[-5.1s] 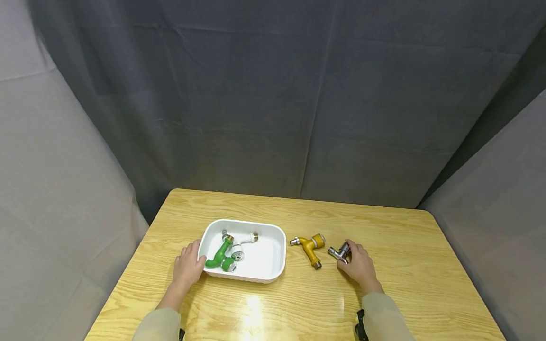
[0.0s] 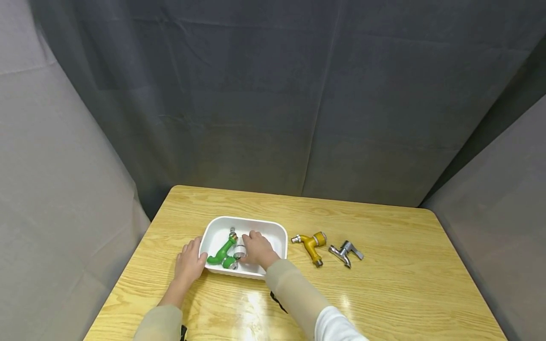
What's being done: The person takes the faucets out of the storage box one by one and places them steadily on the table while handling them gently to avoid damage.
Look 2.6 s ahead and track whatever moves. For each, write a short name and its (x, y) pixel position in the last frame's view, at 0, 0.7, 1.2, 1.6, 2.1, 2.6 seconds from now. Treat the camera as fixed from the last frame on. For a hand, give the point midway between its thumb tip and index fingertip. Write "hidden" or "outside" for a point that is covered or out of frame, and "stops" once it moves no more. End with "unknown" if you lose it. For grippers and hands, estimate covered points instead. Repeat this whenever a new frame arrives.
white faucet: (240, 243) (244, 246) (244, 245) (244, 240) (247, 236) (259, 233)
right hand: (251, 247) (256, 248) (257, 247) (256, 242) (260, 239) (271, 237)

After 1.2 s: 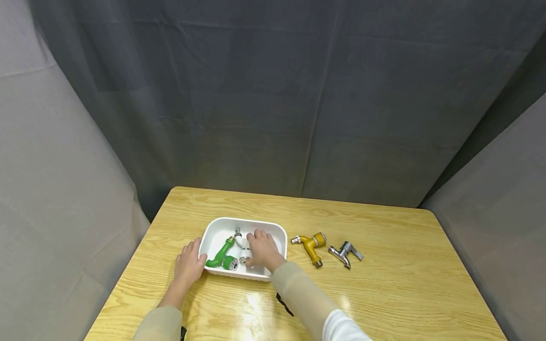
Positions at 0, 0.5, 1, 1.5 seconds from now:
white faucet: (244, 246) (244, 241) (247, 237) (259, 234)
right hand: (256, 248) (256, 243) (259, 239) (270, 238)

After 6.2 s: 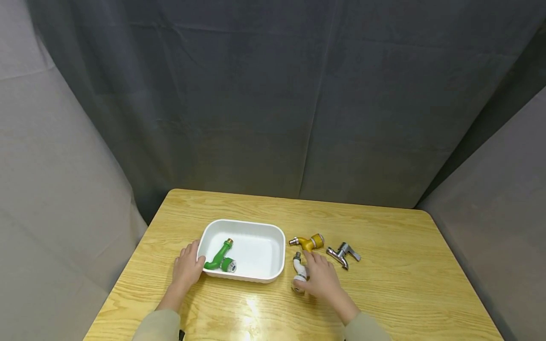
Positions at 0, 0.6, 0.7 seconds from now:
right hand: (306, 262) (287, 239) (282, 239)

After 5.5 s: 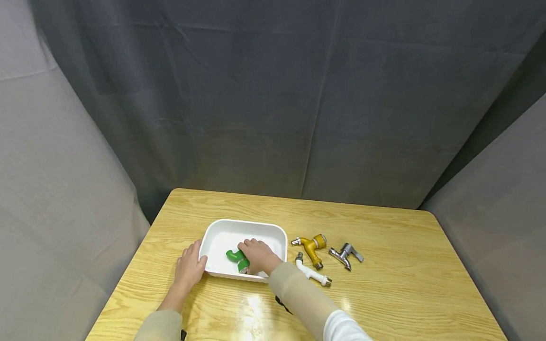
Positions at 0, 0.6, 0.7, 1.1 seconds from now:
green faucet: (240, 258) (243, 252) (243, 250) (248, 242)
right hand: (253, 259) (255, 253) (254, 252) (258, 244)

